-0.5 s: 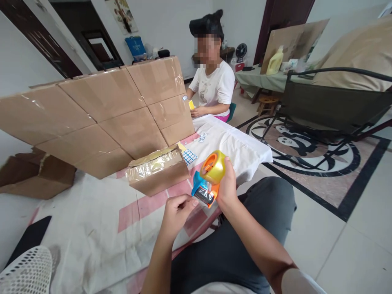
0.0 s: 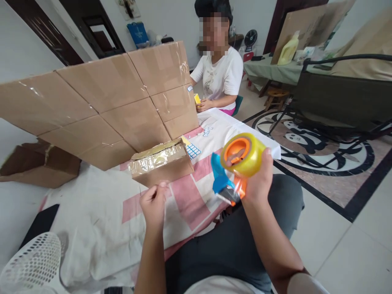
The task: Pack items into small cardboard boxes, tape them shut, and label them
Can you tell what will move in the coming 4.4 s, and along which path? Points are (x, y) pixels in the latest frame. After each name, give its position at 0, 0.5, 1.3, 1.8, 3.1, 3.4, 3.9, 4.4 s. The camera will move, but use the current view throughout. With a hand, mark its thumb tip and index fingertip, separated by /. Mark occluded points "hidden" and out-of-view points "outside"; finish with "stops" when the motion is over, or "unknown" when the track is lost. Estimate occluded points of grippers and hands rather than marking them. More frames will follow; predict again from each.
orange and blue tape dispenser with yellow roll: (237, 166) (231, 160) (220, 150) (222, 146) stops
small taped cardboard box: (161, 164) (161, 164) (161, 164) (158, 168) hidden (139, 168) (128, 169) (138, 168)
small piece of clear tape: (163, 185) (162, 180) (155, 186) hidden hidden hidden (168, 145) (164, 132)
left hand: (164, 183)/(167, 195) (165, 186)/(169, 187) (157, 183)/(158, 192) (109, 189)/(102, 180) unknown

